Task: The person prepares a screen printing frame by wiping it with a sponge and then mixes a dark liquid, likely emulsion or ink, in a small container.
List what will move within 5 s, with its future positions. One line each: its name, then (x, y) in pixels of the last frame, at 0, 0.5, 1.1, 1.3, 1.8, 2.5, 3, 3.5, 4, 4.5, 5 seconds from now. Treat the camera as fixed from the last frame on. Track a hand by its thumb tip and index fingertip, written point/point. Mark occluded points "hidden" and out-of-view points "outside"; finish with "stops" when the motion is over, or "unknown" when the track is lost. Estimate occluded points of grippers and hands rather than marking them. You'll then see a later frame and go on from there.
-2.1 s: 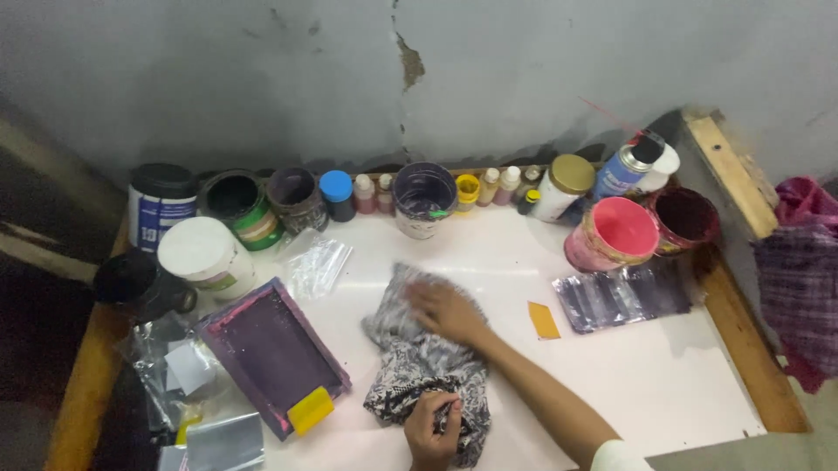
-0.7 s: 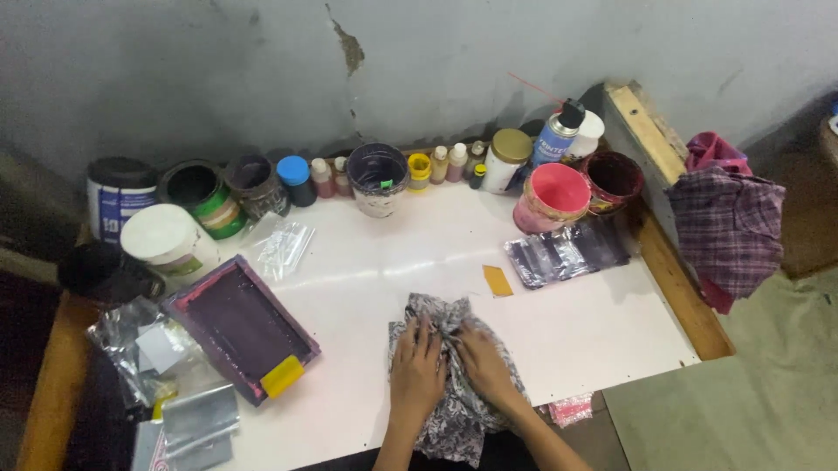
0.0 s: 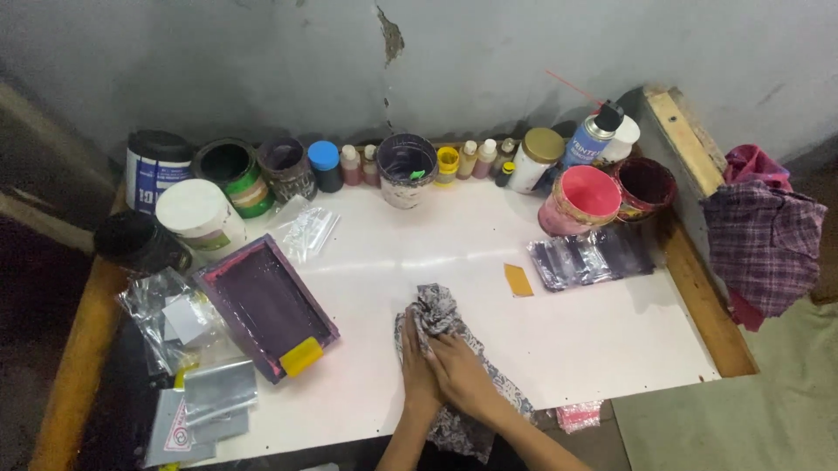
black and white patterned rag: (458, 375) (450, 365) (471, 347) (455, 317) (439, 312) (460, 339) (470, 371) (579, 345) (466, 397) (463, 360) (508, 337)
left hand: (450, 345)/(424, 312) (455, 352)/(435, 314) (457, 344)/(453, 326) (451, 343)/(451, 325) (431, 332)/(431, 321) (453, 366)/(449, 324) (399, 351)/(400, 326) (403, 351)/(410, 329) (402, 341)/(406, 328) (407, 338)/(413, 327) (429, 292)/(411, 278)
right hand: (427, 353)/(425, 341) (408, 322)/(408, 306) (462, 273)/(467, 258) (420, 239)/(425, 223) (386, 259)/(374, 250) (458, 321)/(455, 305) (487, 381)/(497, 371) (582, 344)/(584, 319) (481, 404)/(469, 381) (456, 365)/(458, 342) (528, 341)/(503, 301)

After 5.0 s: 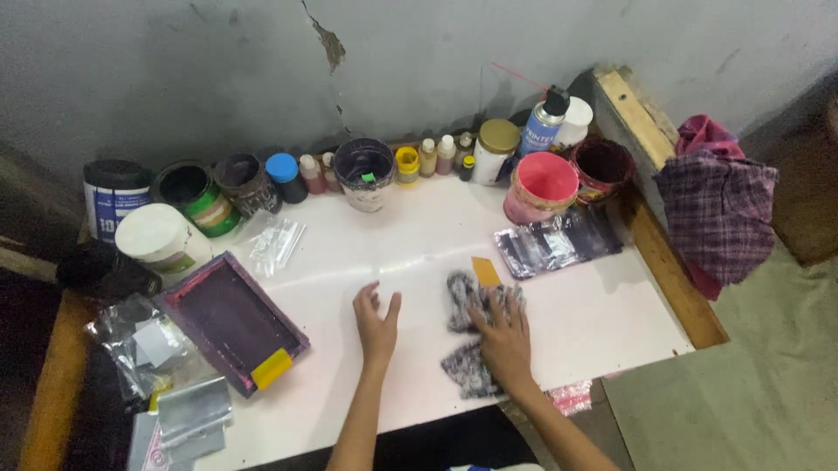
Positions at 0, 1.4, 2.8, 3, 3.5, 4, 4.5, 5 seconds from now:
black and white patterned rag: (479, 332) (491, 354) stops
white tub of dark ink: (364, 173) (422, 291) (429, 318) (433, 318) (443, 327) (436, 320) (432, 316) (435, 312)
green-handled spatula: (367, 177) (435, 339) (446, 379) (456, 359) (450, 381) (448, 372) (456, 361) (455, 348)
left hand: (394, 296)/(377, 284) (433, 314)/(398, 280) (440, 332)/(395, 293) (441, 325)/(397, 294) (446, 336)/(415, 301) (438, 324)/(405, 298) (438, 326)/(398, 297) (440, 320)/(411, 295)
right hand: (497, 334)/(467, 298) (471, 367)/(470, 328) (473, 392)/(454, 367) (480, 373)/(464, 347) (496, 388)/(453, 383) (492, 379)/(457, 373) (480, 370)/(469, 352) (477, 359)/(466, 343)

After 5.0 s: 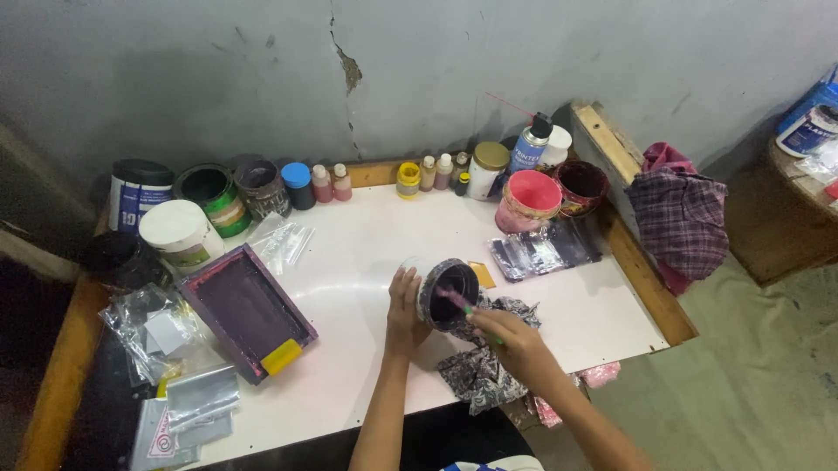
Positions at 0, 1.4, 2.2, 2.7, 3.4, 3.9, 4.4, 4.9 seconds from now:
white tub of dark ink: (443, 293) (441, 292) (434, 289) (435, 291) (427, 288) stops
green-handled spatula: (467, 307) (483, 311) (491, 300) (494, 304) (499, 299) (472, 314) (458, 327) (453, 309)
left hand: (445, 307)/(419, 279) (431, 302)/(419, 280) (432, 302)/(411, 279) (429, 302)/(414, 279) (430, 304)/(406, 285) (427, 301)/(401, 288) (432, 306)/(391, 281) (432, 302)/(393, 283)
right hand: (481, 336)/(471, 319) (496, 333)/(488, 316) (510, 326)/(500, 306) (514, 328)/(502, 309) (518, 322)/(515, 304) (480, 338)/(474, 316) (477, 339)/(469, 328) (481, 324)/(469, 320)

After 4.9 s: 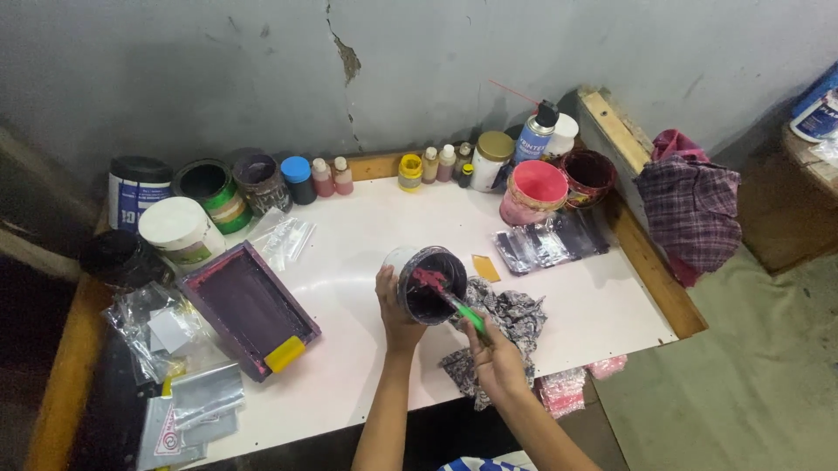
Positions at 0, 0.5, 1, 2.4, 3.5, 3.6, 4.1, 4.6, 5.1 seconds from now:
white tub of dark ink: (428, 283) (422, 275) (412, 270) (421, 273) (422, 276) (423, 277) (434, 284) (435, 290) (444, 295)
green-handled spatula: (457, 304) (466, 304) (484, 304) (487, 304) (477, 315) (473, 319) (451, 315) (447, 322) (456, 323)
left hand: (436, 297)/(396, 278) (434, 289)/(396, 265) (437, 292)/(382, 265) (440, 297)/(385, 266) (435, 296)/(382, 267) (437, 297)/(382, 267) (436, 299)/(403, 273) (441, 306)/(400, 273) (449, 307)/(417, 276)
right hand: (486, 319)/(473, 315) (503, 324)/(488, 318) (523, 335)/(511, 321) (525, 343)/(517, 324) (510, 347)/(504, 329) (505, 346)/(497, 328) (468, 348)/(460, 331) (499, 352)/(454, 338) (484, 352)/(461, 347)

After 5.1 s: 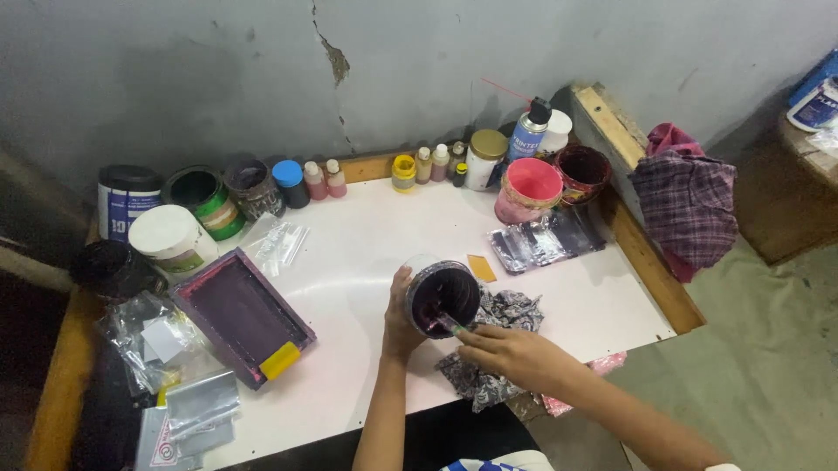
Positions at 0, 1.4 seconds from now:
green-handled spatula: (452, 326) (463, 306)
right hand: (481, 354)/(458, 350) (487, 328)/(473, 316)

